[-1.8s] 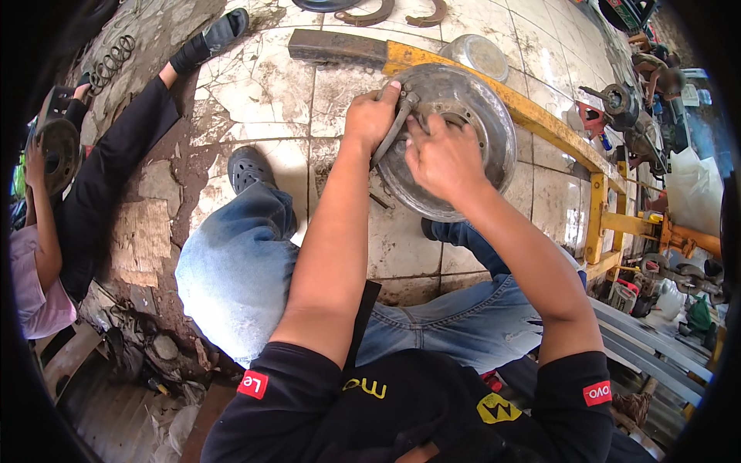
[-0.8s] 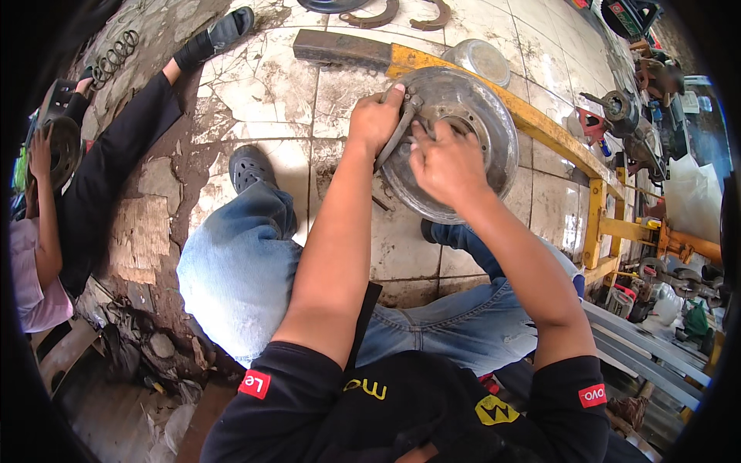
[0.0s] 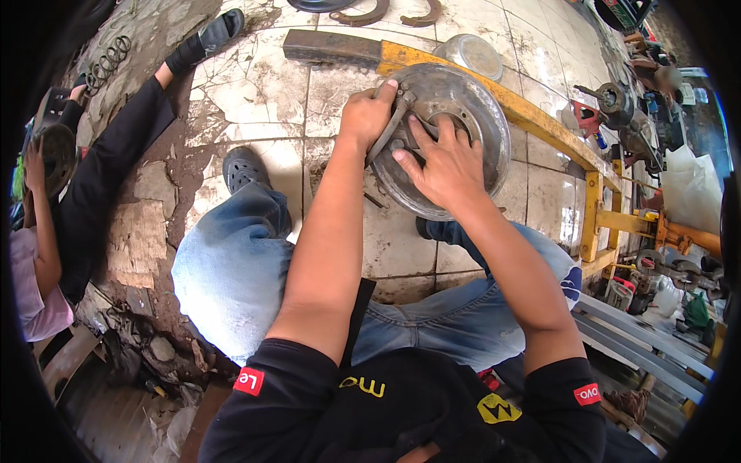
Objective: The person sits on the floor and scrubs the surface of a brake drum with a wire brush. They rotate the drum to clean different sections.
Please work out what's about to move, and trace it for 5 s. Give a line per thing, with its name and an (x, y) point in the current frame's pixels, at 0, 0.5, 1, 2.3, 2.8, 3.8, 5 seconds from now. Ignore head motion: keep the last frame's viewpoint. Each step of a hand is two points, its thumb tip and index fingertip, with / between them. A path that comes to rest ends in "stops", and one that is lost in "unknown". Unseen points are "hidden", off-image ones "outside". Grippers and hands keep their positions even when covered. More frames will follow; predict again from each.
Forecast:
dark round sanding disc: (426, 130) (421, 132) (433, 116) (438, 104) (431, 107) (418, 123) (422, 118)
right hand: (398, 156)/(416, 123) (398, 146)/(415, 124) (434, 134)/(433, 105) (440, 111)/(442, 86) (425, 116)/(429, 98) (390, 145)/(415, 113) (408, 138)/(412, 115)

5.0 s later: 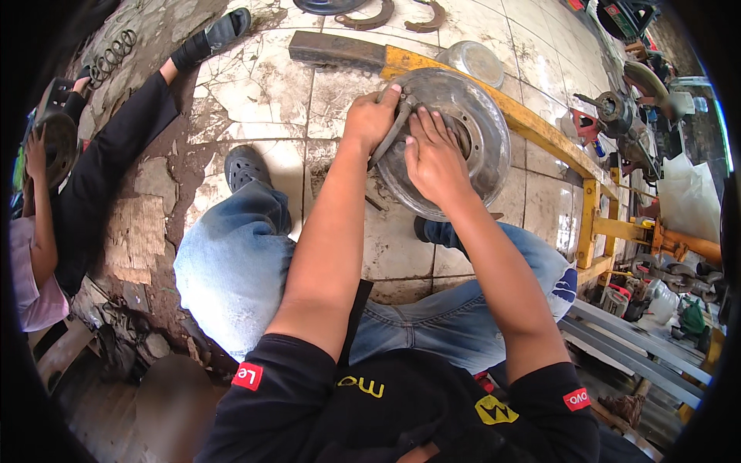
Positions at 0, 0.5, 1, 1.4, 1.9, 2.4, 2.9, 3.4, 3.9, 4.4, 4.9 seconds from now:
dark round sanding disc: (425, 123) (423, 125) (424, 128) (424, 127) (426, 121) (423, 127) (427, 127) (427, 141) (456, 100) (467, 76) (478, 85)
right hand: (411, 142)/(415, 120) (411, 145)/(414, 123) (413, 148)/(416, 127) (413, 148)/(416, 127) (413, 140)/(415, 120) (411, 145)/(412, 125) (409, 146)/(416, 124) (419, 160)/(422, 137) (443, 114)/(449, 92) (459, 96)/(455, 88) (471, 107)/(471, 98)

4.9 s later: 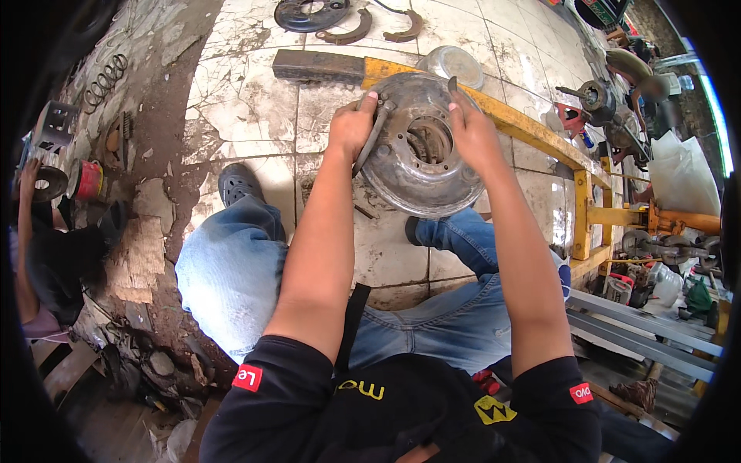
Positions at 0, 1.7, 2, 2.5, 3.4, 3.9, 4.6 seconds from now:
dark round sanding disc: (453, 86) (489, 107) (486, 125) (489, 136) (488, 130) (430, 120) (417, 125)
left hand: (374, 93)/(363, 108) (365, 167)/(349, 189) (365, 159)/(361, 162) (358, 164)/(353, 167) (359, 148)/(347, 147) (364, 145)/(354, 146) (379, 131)/(371, 133)
right hand: (447, 108)/(447, 99) (490, 112)/(488, 103) (485, 125)/(485, 119) (489, 138)/(489, 132) (489, 135)/(486, 129) (429, 129)/(422, 106) (416, 151)/(407, 113)

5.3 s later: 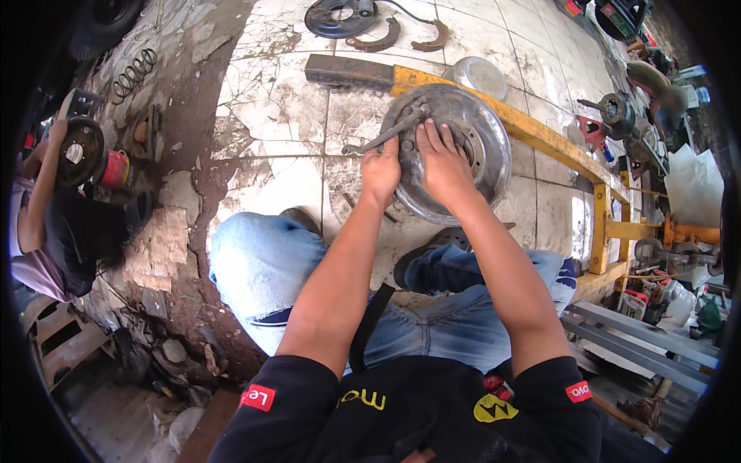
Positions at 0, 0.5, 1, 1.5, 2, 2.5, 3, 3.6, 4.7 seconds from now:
left hand: (393, 131)/(390, 138) (395, 128)/(391, 135) (395, 131)/(392, 137) (396, 128)/(399, 138) (397, 127)/(398, 136) (396, 128)/(398, 140) (397, 129)/(398, 141) (394, 128)/(394, 136) (393, 131)/(404, 132)
right hand: (432, 154)/(427, 123) (438, 153)/(428, 121) (423, 146)/(430, 123) (414, 148)/(429, 127) (412, 142)/(431, 122) unknown

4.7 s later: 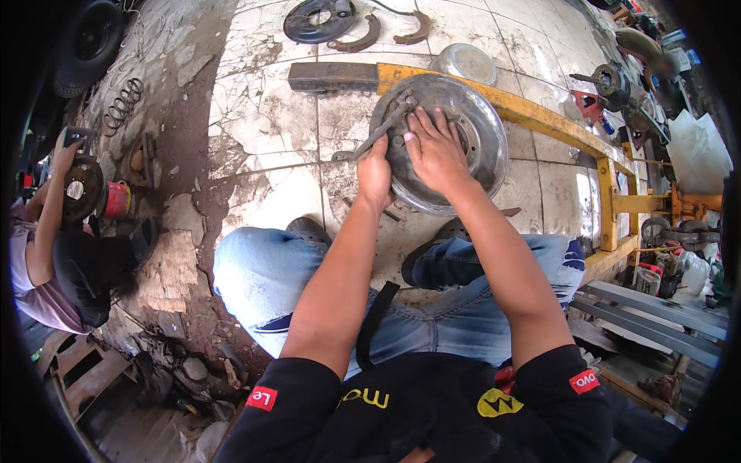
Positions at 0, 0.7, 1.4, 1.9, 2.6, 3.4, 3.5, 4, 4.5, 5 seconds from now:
dark round sanding disc: (426, 124) (425, 132) (437, 118) (432, 123) (458, 121) (446, 182) (443, 169) (455, 171) (454, 167) (476, 135)
right hand: (409, 138)/(413, 119) (410, 151)/(413, 128) (418, 130)/(425, 108) (419, 128)/(431, 106) (429, 130)/(448, 105) (443, 216)/(437, 181) (436, 206)/(432, 169) (443, 203)/(453, 163) (440, 198)/(457, 159) (452, 134)/(475, 119)

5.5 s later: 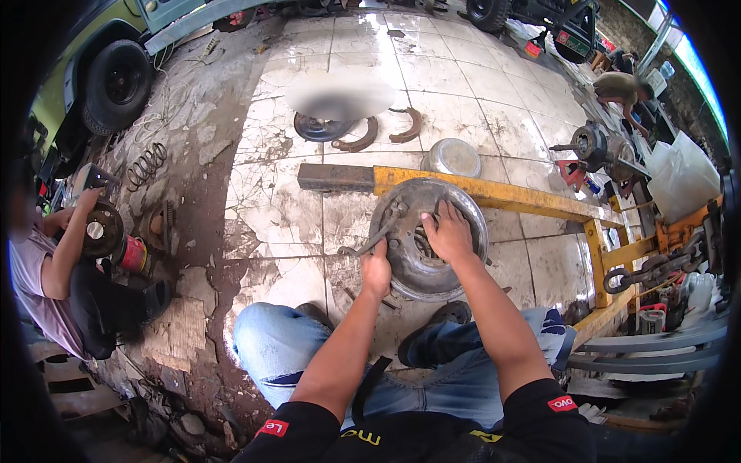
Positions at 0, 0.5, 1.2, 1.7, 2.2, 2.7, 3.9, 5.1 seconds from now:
dark round sanding disc: (446, 214) (450, 217) (446, 211) (449, 213) (453, 224) (458, 235) (446, 213) (445, 205)
right hand: (428, 217)/(446, 202) (422, 231)/(449, 206) (421, 221)/(450, 201) (426, 220)/(452, 203) (430, 225)/(452, 208) (432, 235)/(457, 220) (418, 217)/(449, 204) (420, 210)/(444, 190)

